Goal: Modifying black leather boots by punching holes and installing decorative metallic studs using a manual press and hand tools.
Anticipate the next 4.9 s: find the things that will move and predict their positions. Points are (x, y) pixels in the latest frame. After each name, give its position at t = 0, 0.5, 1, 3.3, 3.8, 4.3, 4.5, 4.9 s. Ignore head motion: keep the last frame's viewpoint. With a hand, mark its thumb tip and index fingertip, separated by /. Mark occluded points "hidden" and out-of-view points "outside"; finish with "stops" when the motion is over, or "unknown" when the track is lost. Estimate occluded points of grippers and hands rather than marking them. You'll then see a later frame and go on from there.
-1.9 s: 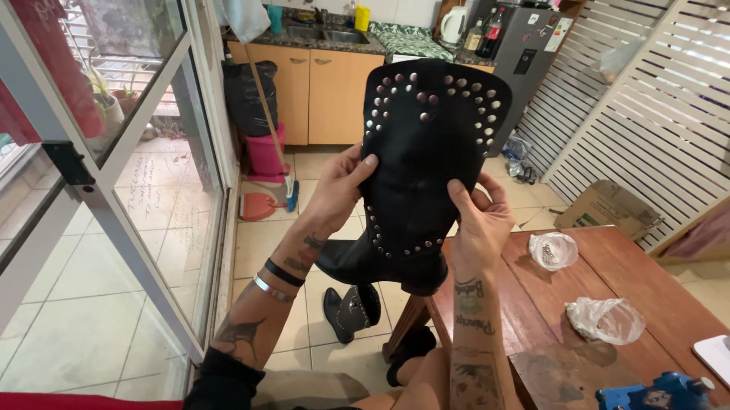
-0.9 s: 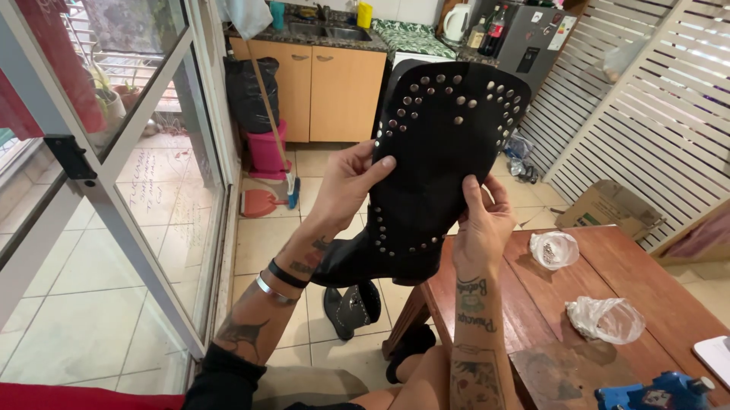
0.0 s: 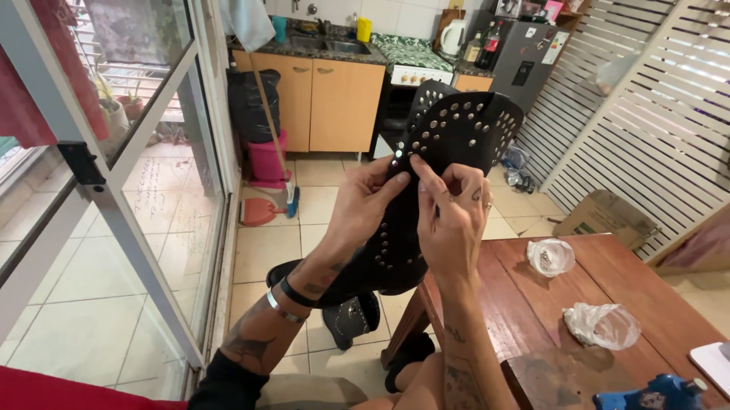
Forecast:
black studded leather boot: (416, 205) (412, 205) (424, 215) (331, 340) (331, 345) (330, 356) outside outside
blue manual press on wooden base: (605, 389) (605, 389) (605, 389) outside (636, 345) (630, 352) stops
left hand: (407, 176)/(417, 164) (403, 175)/(413, 164) (398, 188)/(407, 167) (329, 335)/(337, 332) unknown
right hand: (424, 185)/(418, 157) (434, 187)/(433, 167) (496, 176)/(490, 163) outside (593, 397)/(625, 379) outside outside outside

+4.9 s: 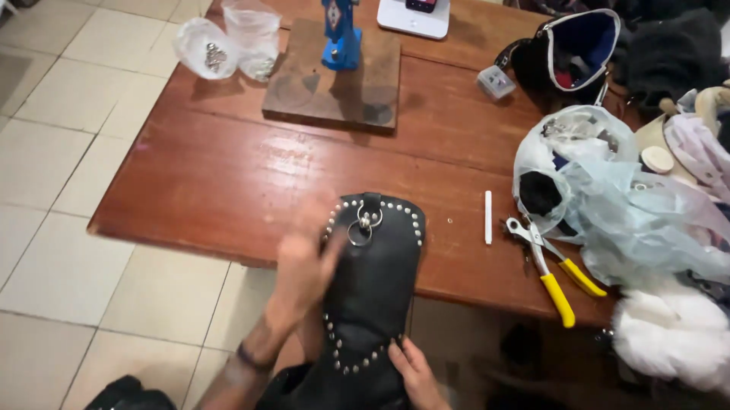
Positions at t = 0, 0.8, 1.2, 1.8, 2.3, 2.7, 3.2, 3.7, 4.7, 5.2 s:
black studded leather boot: (367, 307) (381, 299) (379, 275) (379, 275) (379, 275) (375, 288) (377, 294) (375, 292) (376, 299) (375, 298)
white marker pen: (488, 216) (484, 215) (443, 327) (448, 292) (463, 299) (518, 292) (452, 271) (430, 261) (422, 260) (433, 262)
white marker cap: hidden hidden (388, 316) (391, 265) (414, 243) hidden hidden hidden hidden hidden
left hand: (341, 230)/(326, 193) (377, 267)/(359, 227) (373, 304)/(360, 268) (375, 251)/(362, 274) (391, 252)/(385, 241) (369, 222)/(371, 210) (378, 218)/(390, 205) (375, 214)/(389, 198) (376, 218)/(389, 203) (376, 214)/(391, 197)
right hand: (393, 346)/(382, 333) (467, 217)/(486, 225) (416, 305)/(419, 296) (414, 270)/(424, 254) (425, 259)/(420, 260) (488, 259)/(485, 252) (426, 224)/(435, 212) (419, 214)/(422, 208) (413, 218)/(423, 211) (427, 216)/(436, 211)

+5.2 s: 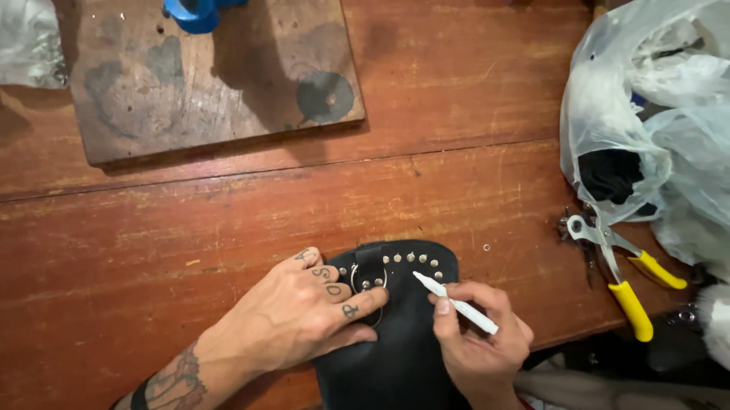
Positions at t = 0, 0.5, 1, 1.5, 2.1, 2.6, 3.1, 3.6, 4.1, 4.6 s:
white marker pen: (456, 303) (450, 299) (448, 300) (469, 304) (463, 300) (481, 305) (476, 314) (468, 315) (493, 340) (484, 334)
right hand: (446, 294)/(459, 285) (434, 292)/(448, 287) (432, 293)/(446, 287) (459, 294)/(471, 288) (449, 292)/(461, 287) (468, 297)/(480, 291) (463, 306)/(475, 302) (456, 308)/(468, 305) (483, 325)/(497, 324) (469, 320)/(484, 321)

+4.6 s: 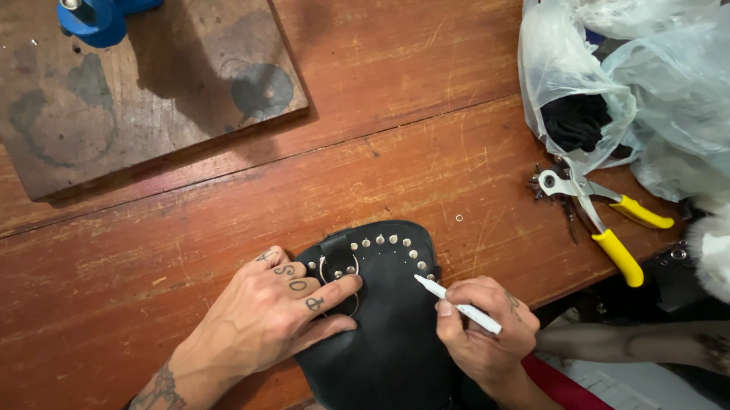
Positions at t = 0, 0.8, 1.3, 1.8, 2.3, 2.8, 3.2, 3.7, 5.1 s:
black studded leather boot: (374, 333) (377, 330) (376, 330) (377, 329) (379, 330) (381, 329) (380, 329) (388, 342) outside
white marker pen: (459, 304) (474, 314) (471, 313) (493, 313) (487, 308) (490, 308) (505, 304) (534, 303) outside
left hand: (349, 327)/(353, 284) (349, 323)/(353, 280) (350, 323)/(355, 280) (350, 321)/(355, 281) (354, 318)/(361, 279) (356, 318)/(362, 277) (356, 319)/(362, 277) (341, 321)/(347, 275) (173, 370)/(147, 359)
right hand: (443, 293)/(456, 292) (460, 306)/(473, 300) (457, 303)/(472, 301) (487, 304)/(494, 299) (473, 302)/(484, 300) (475, 302)/(485, 299) (487, 301)/(494, 297) (529, 301)/(533, 296) outside/(609, 378)

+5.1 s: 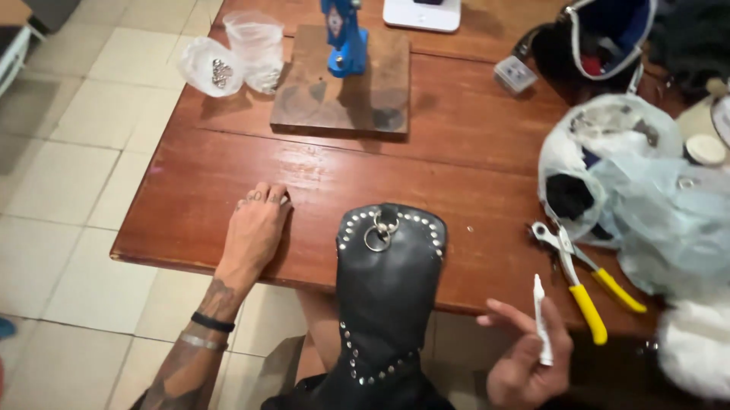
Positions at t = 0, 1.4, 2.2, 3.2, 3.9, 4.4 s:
black studded leather boot: (386, 313) (373, 233) (396, 249) (397, 247) (402, 255) (407, 258)
white marker pen: (542, 321) (477, 232) (379, 213) (379, 214) (370, 213) (370, 210)
left hand: (288, 204)/(283, 190) (358, 206)/(365, 184) (376, 268)/(377, 245) (377, 258)/(378, 241) (374, 273)/(377, 257) (373, 275)/(381, 264)
right hand: (530, 335)/(538, 298) (484, 244)/(484, 220) (373, 216)/(376, 204) (375, 216)/(377, 205) (366, 215)/(368, 202) (365, 213)/(367, 200)

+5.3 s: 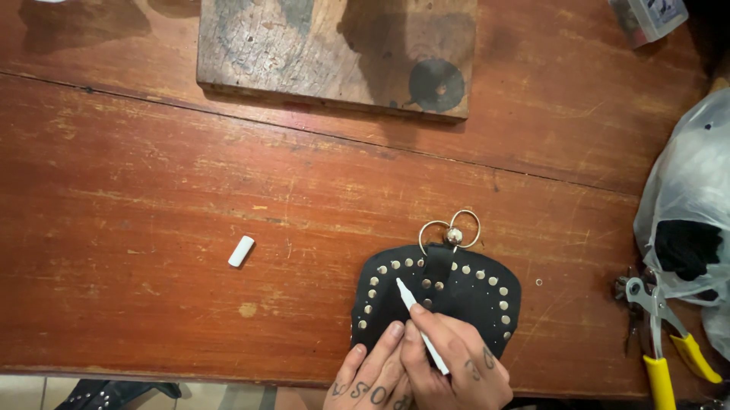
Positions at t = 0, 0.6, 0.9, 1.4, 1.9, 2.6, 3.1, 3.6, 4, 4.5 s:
white marker pen: (422, 326) (425, 333) (418, 331) (415, 333) (424, 338) (416, 332) (414, 330) (421, 341) (417, 342) (408, 341)
left hand: (403, 380)/(409, 351) (406, 377)/(410, 348) (405, 374)/(409, 349) (404, 379)/(410, 351) (407, 379)/(415, 348) (394, 378)/(388, 345) (396, 376)/(390, 346) (396, 376)/(389, 345) (387, 382)/(380, 362) (385, 379)/(378, 357)
right hand: (411, 317)/(420, 306) (410, 324)/(418, 315) (406, 322)/(414, 312) (405, 324)/(411, 316) (412, 330)/(418, 319) (407, 327)/(418, 314) (404, 325)/(415, 312) (413, 334)/(419, 324) (411, 336)/(415, 324) (400, 336)/(406, 323)

